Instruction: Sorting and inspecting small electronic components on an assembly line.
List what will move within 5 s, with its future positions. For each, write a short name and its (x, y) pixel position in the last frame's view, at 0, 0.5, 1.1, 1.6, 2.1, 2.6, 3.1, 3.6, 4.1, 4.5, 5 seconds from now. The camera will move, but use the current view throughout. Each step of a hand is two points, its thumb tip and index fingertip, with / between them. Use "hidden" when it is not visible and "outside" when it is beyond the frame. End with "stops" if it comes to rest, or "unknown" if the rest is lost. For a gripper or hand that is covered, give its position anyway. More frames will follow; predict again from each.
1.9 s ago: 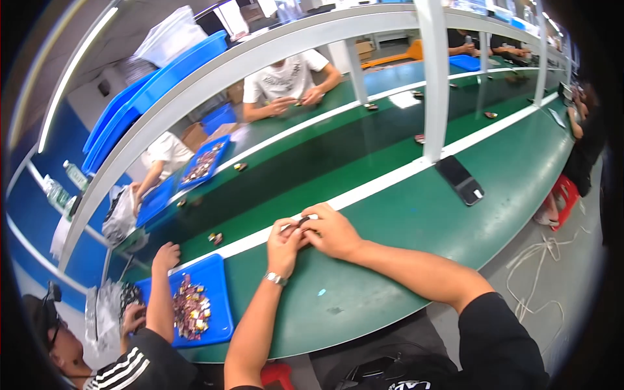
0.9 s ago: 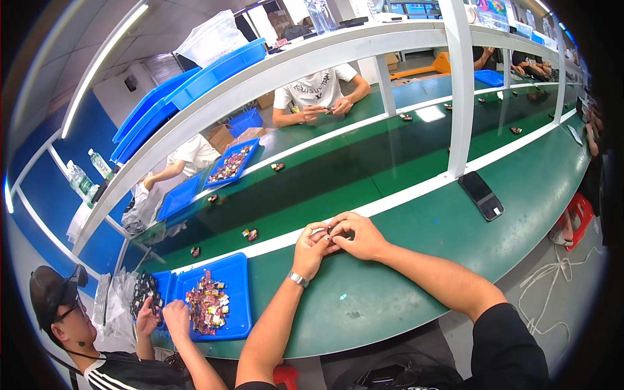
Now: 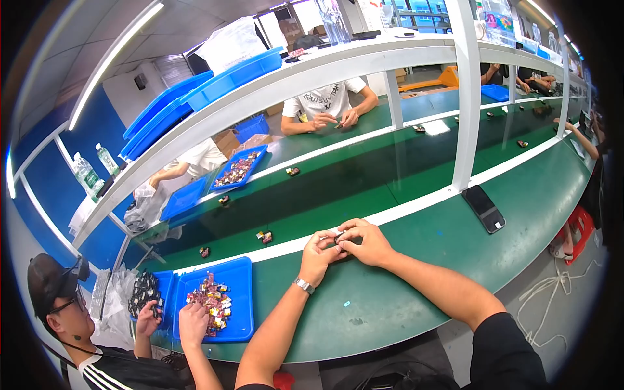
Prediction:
small black and red electronic module with yellow battery: (339, 238) (342, 243) (344, 244) (343, 244) (344, 243) (346, 242) (343, 242) (342, 242) (333, 244) (330, 243) (327, 245)
left hand: (339, 246)/(335, 235) (338, 245)/(335, 235) (338, 243)/(335, 238) (339, 243)/(336, 240) (340, 247)/(341, 240) (339, 246)/(341, 239) (335, 246)/(337, 241) (333, 247)/(335, 240) (325, 249)/(327, 243) (324, 248)/(325, 239) (322, 250)/(321, 240)
right hand: (343, 246)/(340, 242) (343, 242)/(340, 240) (343, 242)/(339, 239) (343, 241)/(337, 239) (349, 252)/(346, 251) (346, 247)/(344, 245) (343, 249)/(343, 247) (344, 248)/(343, 245) (334, 253)/(332, 250) (333, 254)/(329, 249) (330, 254)/(326, 250)

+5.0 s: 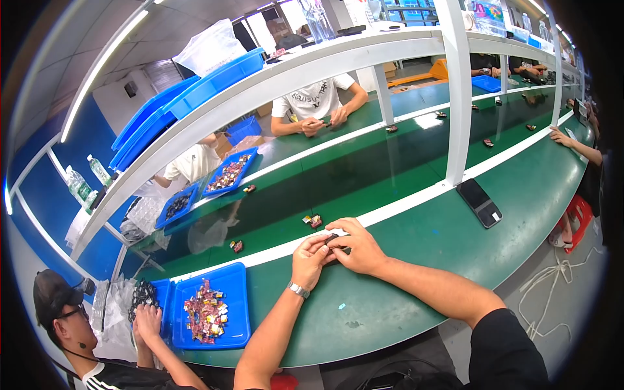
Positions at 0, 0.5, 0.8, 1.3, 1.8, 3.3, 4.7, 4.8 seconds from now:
small black and red electronic module with yellow battery: (332, 240) (331, 243) (327, 245) (328, 246) (330, 251) (341, 260) (335, 260) (336, 260)
small black and red electronic module with yellow battery: (314, 221) (314, 221) (314, 221) (314, 221) (314, 221) (330, 218) (360, 274) (360, 274)
left hand: (327, 246)/(325, 235) (325, 247)/(324, 237) (321, 249)/(322, 240) (322, 250)/(322, 242) (324, 251)/(324, 244) (334, 260)/(333, 260) (332, 259)/(333, 251) (333, 259)/(334, 251)
right hand: (336, 249)/(332, 245) (333, 249)/(331, 244) (331, 251)/(330, 248) (330, 250)/(330, 247) (331, 252)/(327, 250) (337, 221)/(344, 214) (341, 264)/(339, 260) (341, 263)/(340, 260)

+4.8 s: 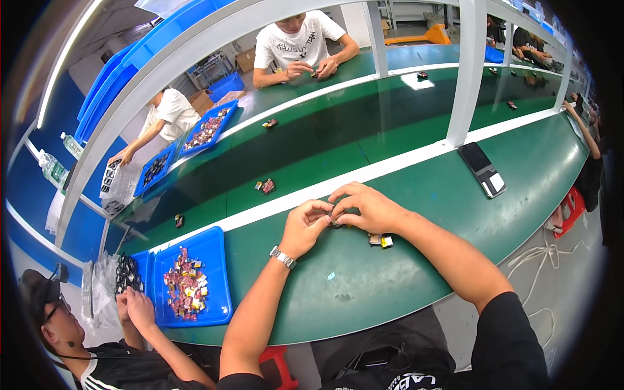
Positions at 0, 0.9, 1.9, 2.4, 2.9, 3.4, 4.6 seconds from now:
small black and red electronic module with yellow battery: (333, 219) (327, 218) (323, 210) stops
left hand: (330, 218)/(331, 208) (321, 219)/(323, 210) (317, 220)/(315, 208) (319, 219)/(320, 206) (317, 220)/(318, 207) (316, 218)/(318, 206) (320, 214)/(322, 202)
right hand: (341, 223)/(339, 220) (335, 220)/(333, 218) (329, 221)/(324, 215) (332, 219)/(328, 213) (332, 220)/(327, 214) (332, 219)/(325, 214) (332, 212)/(333, 209)

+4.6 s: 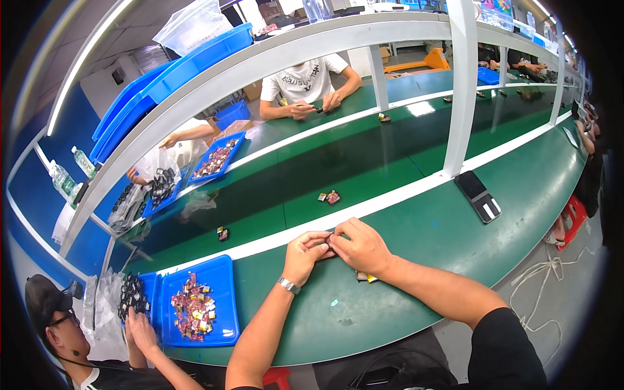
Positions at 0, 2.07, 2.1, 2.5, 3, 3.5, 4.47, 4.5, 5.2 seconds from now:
small black and red electronic module with yellow battery: (331, 240) (324, 255) (324, 255) (328, 251) (335, 248) (332, 246) (335, 242) (334, 242) (326, 247)
right hand: (336, 244)/(338, 241) (338, 245)/(336, 239) (338, 245)/(336, 239) (337, 245)/(336, 242) (334, 245)/(334, 240) (332, 245)/(330, 239) (330, 246)/(323, 238) (330, 246)/(323, 238) (334, 241)/(331, 235)

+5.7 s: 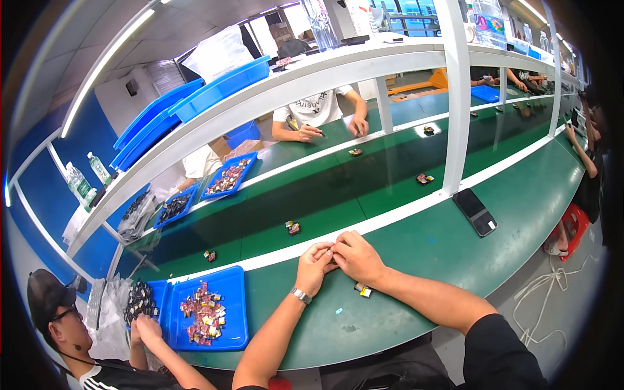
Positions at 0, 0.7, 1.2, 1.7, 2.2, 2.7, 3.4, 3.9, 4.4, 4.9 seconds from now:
small black and red electronic module with yellow battery: (333, 252) (335, 249) (358, 198) (428, 171) stops
small black and red electronic module with yellow battery: (364, 289) (364, 289) (364, 289) (353, 284) (336, 259) (336, 256) stops
left hand: (330, 251)/(333, 245) (331, 255)/(330, 243) (326, 253)/(327, 244) (343, 260)/(349, 260) (332, 250)/(341, 243) (330, 249)/(339, 243) (335, 252)/(342, 246) (339, 260)/(342, 245) (335, 256)/(340, 246) (333, 256)/(334, 249)
right hand: (337, 253)/(336, 250) (338, 247)/(336, 242) (370, 199)/(371, 196) (355, 283)/(356, 271) (343, 255)/(342, 248) (345, 255)/(341, 251) (346, 260)/(344, 255) (346, 259)/(347, 256) (343, 261)/(341, 258) (343, 260)/(340, 256)

